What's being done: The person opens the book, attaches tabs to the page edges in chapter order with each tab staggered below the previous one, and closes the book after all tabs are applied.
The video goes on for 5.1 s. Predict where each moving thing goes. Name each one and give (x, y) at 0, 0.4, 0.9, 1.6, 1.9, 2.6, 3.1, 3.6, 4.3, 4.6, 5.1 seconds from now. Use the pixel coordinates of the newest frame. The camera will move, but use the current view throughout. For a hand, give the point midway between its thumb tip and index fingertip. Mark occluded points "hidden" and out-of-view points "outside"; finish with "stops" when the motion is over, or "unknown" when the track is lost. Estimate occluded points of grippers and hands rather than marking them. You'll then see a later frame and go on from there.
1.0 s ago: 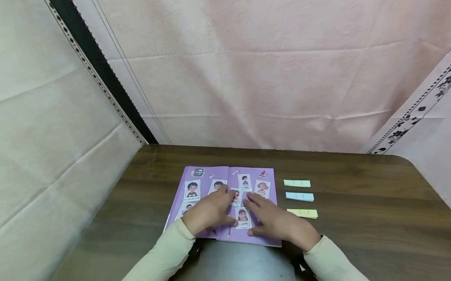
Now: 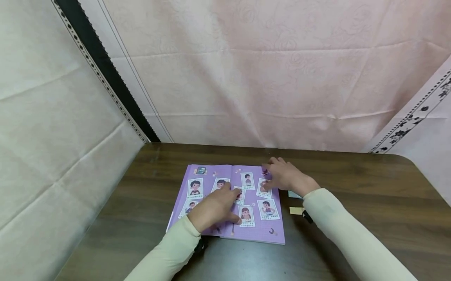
left hand: (240, 208) (239, 208) (239, 208) (233, 182) (221, 180) (191, 190) (185, 200) (225, 204) (236, 207) stops
right hand: (259, 177) (260, 178) (260, 178) (240, 203) (235, 210) (224, 223) unknown

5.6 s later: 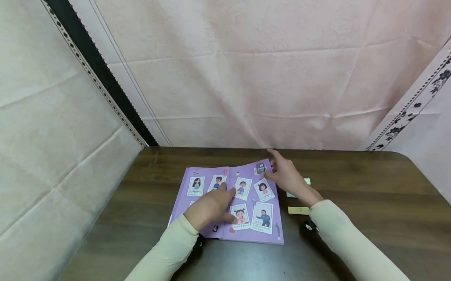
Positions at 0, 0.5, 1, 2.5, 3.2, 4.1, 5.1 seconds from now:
left hand: (234, 206) (234, 206) (234, 207) (190, 195) (197, 192) (235, 211) (234, 211)
right hand: (263, 164) (259, 190) (256, 184) (246, 219) (247, 220) (250, 214) (257, 179)

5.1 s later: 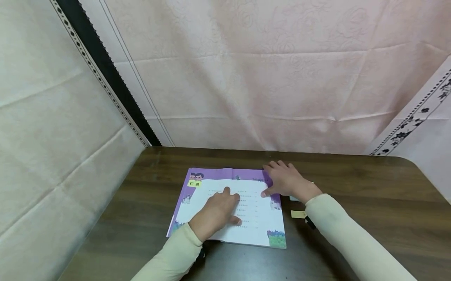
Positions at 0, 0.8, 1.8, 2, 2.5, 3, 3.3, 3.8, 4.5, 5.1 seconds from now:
left hand: (237, 213) (237, 213) (242, 215) (242, 196) (223, 194) (192, 194) (190, 200) (203, 198) (232, 210) (236, 209)
right hand: (260, 181) (259, 181) (261, 190) (252, 192) (240, 202) (243, 221) (246, 224) (246, 225) (246, 224) (280, 187)

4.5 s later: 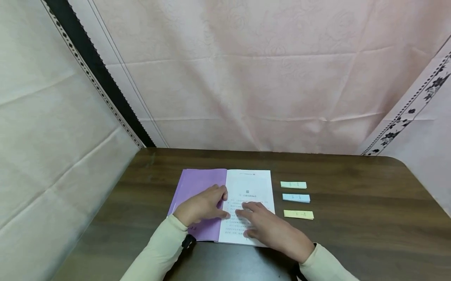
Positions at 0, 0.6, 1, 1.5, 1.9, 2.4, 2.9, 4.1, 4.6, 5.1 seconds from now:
green sticky tab pad: (294, 185) (294, 185) (290, 185) (290, 183) (272, 192) (252, 213) stops
single green sticky tab: hidden hidden hidden hidden hidden hidden hidden hidden (261, 206) (281, 183)
left hand: (226, 211) (230, 210) (230, 210) (231, 210) (232, 210) (234, 210) (243, 215) (243, 213) (241, 215) (240, 216)
right hand: (240, 225) (273, 188) (288, 185) (290, 187) (272, 195) (252, 213) (252, 213) (250, 212) (260, 204) (274, 183)

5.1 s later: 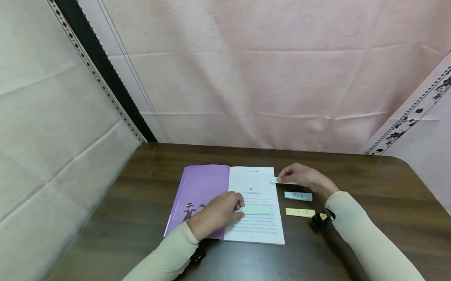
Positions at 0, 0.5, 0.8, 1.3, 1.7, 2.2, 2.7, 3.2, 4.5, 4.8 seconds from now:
green sticky tab pad: (255, 210) (256, 209) (255, 209) (255, 207) (256, 209) (255, 210) (255, 209) (256, 208) (304, 180) (305, 180)
left hand: (241, 213) (242, 213) (242, 213) (242, 212) (242, 213) (242, 213) (234, 208) stops
right hand: (276, 182) (274, 184) (277, 184) (274, 184) (275, 176) (253, 212) (254, 212) (256, 212) (301, 180) (290, 169)

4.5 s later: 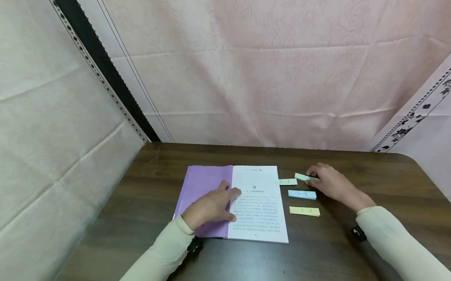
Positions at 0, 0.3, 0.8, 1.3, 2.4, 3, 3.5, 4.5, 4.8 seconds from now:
single green sticky tab: (287, 182) (287, 182) hidden hidden hidden hidden (218, 143) (183, 177) (183, 177)
left hand: (237, 207) (236, 207) (237, 207) (237, 207) (237, 208) (238, 204) (219, 171) (187, 195) (216, 196)
right hand: (304, 179) (294, 167) (262, 175) (262, 177) (261, 179) (267, 163) (230, 205) (226, 224) (230, 224)

